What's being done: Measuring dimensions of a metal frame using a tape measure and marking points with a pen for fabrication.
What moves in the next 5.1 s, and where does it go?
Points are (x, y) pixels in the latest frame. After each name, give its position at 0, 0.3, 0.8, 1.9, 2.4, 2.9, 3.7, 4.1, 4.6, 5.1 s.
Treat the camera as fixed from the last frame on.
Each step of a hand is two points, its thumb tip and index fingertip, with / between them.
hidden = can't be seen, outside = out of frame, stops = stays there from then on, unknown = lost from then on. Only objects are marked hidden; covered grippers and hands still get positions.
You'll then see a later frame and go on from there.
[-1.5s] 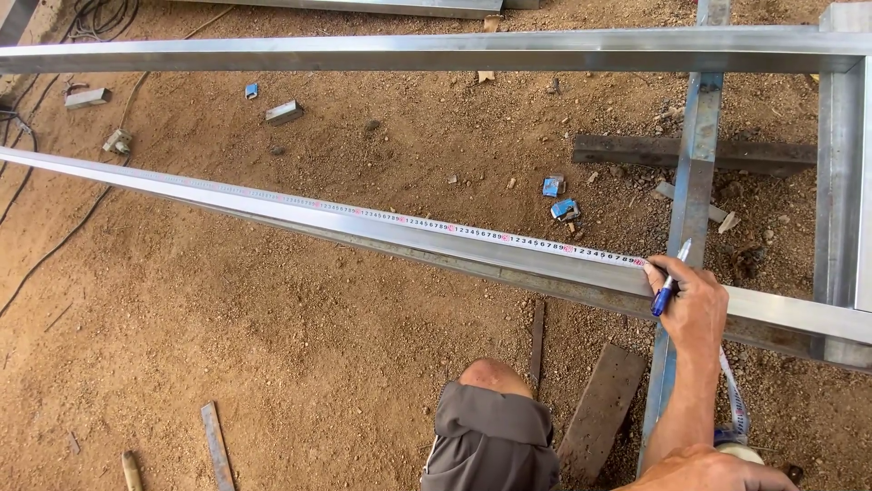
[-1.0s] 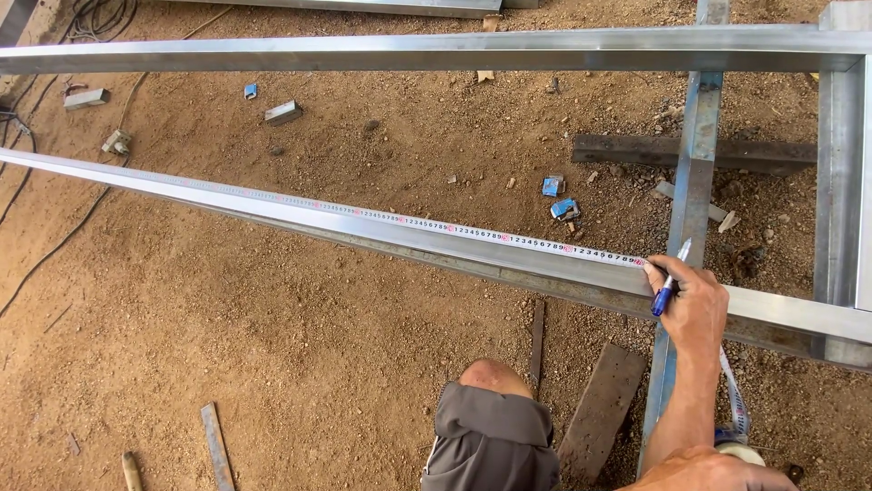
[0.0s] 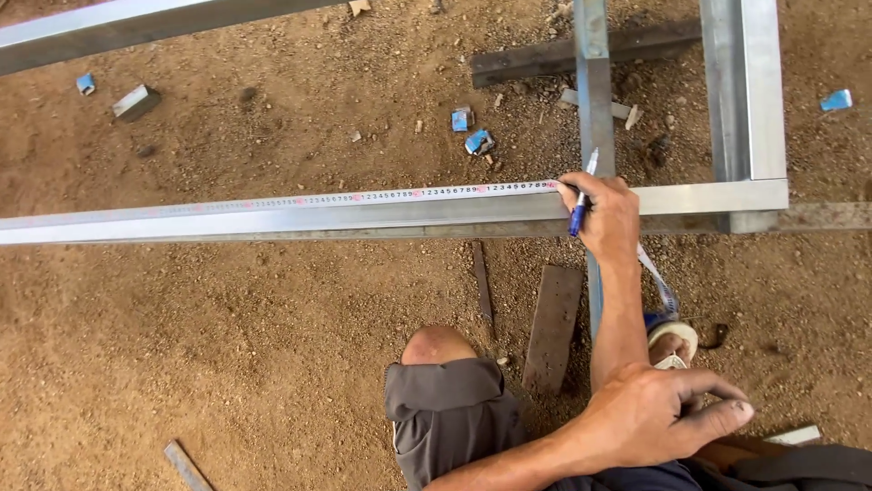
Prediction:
left hand: (741, 413)/(744, 404) (738, 412)/(744, 404) (736, 415)/(742, 404) (736, 419)/(740, 408) (387, 257)/(400, 254) (469, 251)/(439, 210) (507, 262)/(500, 215) (546, 254)/(512, 197) (542, 250)/(507, 202) (548, 245)/(510, 191)

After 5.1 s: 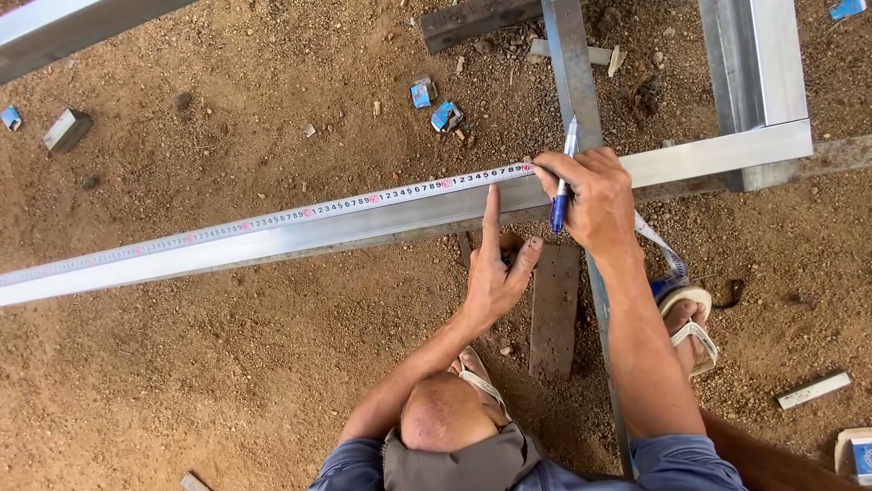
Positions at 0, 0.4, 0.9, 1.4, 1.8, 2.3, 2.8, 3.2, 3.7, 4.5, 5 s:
tape measure with white tape and blue case: (375, 198) (373, 199) (377, 194) (322, 198) (316, 199) (314, 203) (353, 197) (371, 191) (372, 187) (369, 181) (370, 178)
blue and silver pen: (564, 176) (564, 176) (568, 170) (570, 166) (579, 158) (568, 167) (558, 164) (566, 163) (595, 192) (575, 182) (577, 182)
left hand: (542, 243)/(488, 183) (539, 245)/(489, 185) (527, 242)/(488, 178) (474, 205)/(465, 180) (447, 170)/(441, 166) (441, 172)/(444, 166) (449, 176)/(449, 174) (492, 163)/(490, 169) (496, 162)/(487, 171) (493, 156)/(487, 170) (495, 152)/(489, 166)
right hand: (537, 169)/(539, 170) (536, 166)/(537, 168) (538, 161)/(538, 157) (541, 158)/(541, 150) (545, 152)/(551, 142) (536, 160)/(541, 152) (532, 159)/(528, 162) (526, 173)/(528, 148) (545, 175)/(558, 168) (532, 152)/(550, 171) (536, 150)/(552, 171)

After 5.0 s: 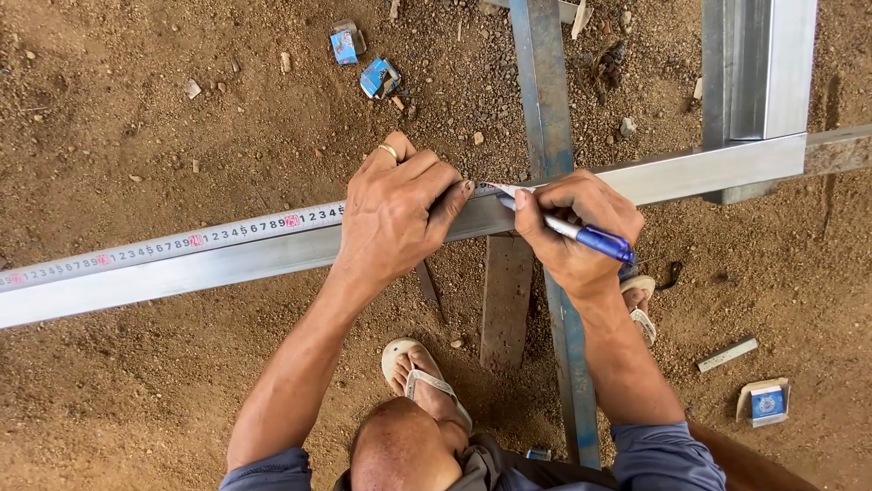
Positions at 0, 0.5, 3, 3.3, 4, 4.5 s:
tape measure with white tape and blue case: (292, 220) (292, 219) (218, 190) (328, 214) (549, 219) (453, 227)
blue and silver pen: (570, 229) (566, 229) hidden hidden outside outside
left hand: (465, 181)/(455, 196) (463, 183)/(454, 195) (564, 173)/(565, 119) (519, 235)/(502, 218) (187, 316)/(341, 266) outside

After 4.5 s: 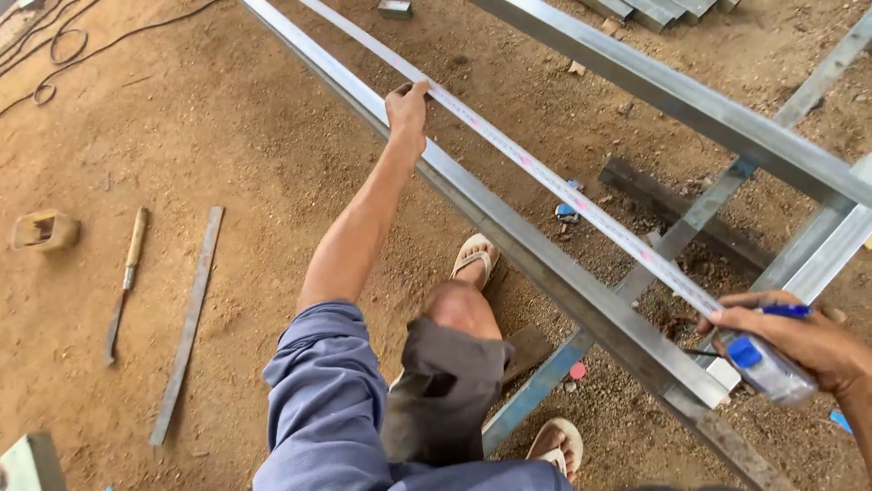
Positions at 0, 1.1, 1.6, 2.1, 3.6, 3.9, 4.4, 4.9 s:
tape measure with white tape and blue case: (559, 187) (570, 93) (579, 101) (560, 72) (572, 66) (608, 32) (657, 67) (690, 93)
blue and silver pen: (774, 311) hidden hidden hidden (693, 128) (720, 100) (777, 130) (784, 146)
left hand: (426, 84)/(424, 89) outside unknown
right hand: (716, 322)/(698, 331) (693, 212)/(689, 226) (687, 187)/(684, 203) (666, 179)/(661, 193) (658, 124)/(671, 131) (697, 94)/(701, 102) (752, 124)/(757, 128) (757, 138)/(766, 138)

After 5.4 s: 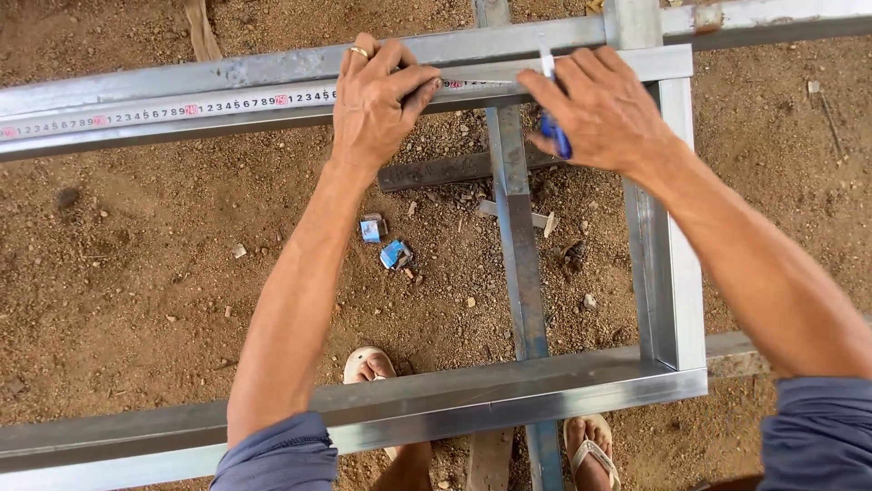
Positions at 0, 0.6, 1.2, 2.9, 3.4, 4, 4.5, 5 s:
tape measure with white tape and blue case: (313, 97) (484, 76) (454, 83) (527, 84) (500, 93) (546, 90) (535, 86) (528, 88)
blue and silver pen: (553, 105) (777, 163) (691, 147) hidden (836, 122) hidden hidden (871, 69)
left hand: (441, 83)/(432, 72) (435, 76)/(423, 65) (435, 80)/(429, 67) (433, 90)/(416, 82) (428, 90)/(421, 86) (427, 89)/(422, 78) (432, 90)/(420, 83) (440, 88)/(425, 84)
right hand: (526, 136)/(528, 76) (719, 160)/(760, 131) (654, 141)/(676, 118) unknown

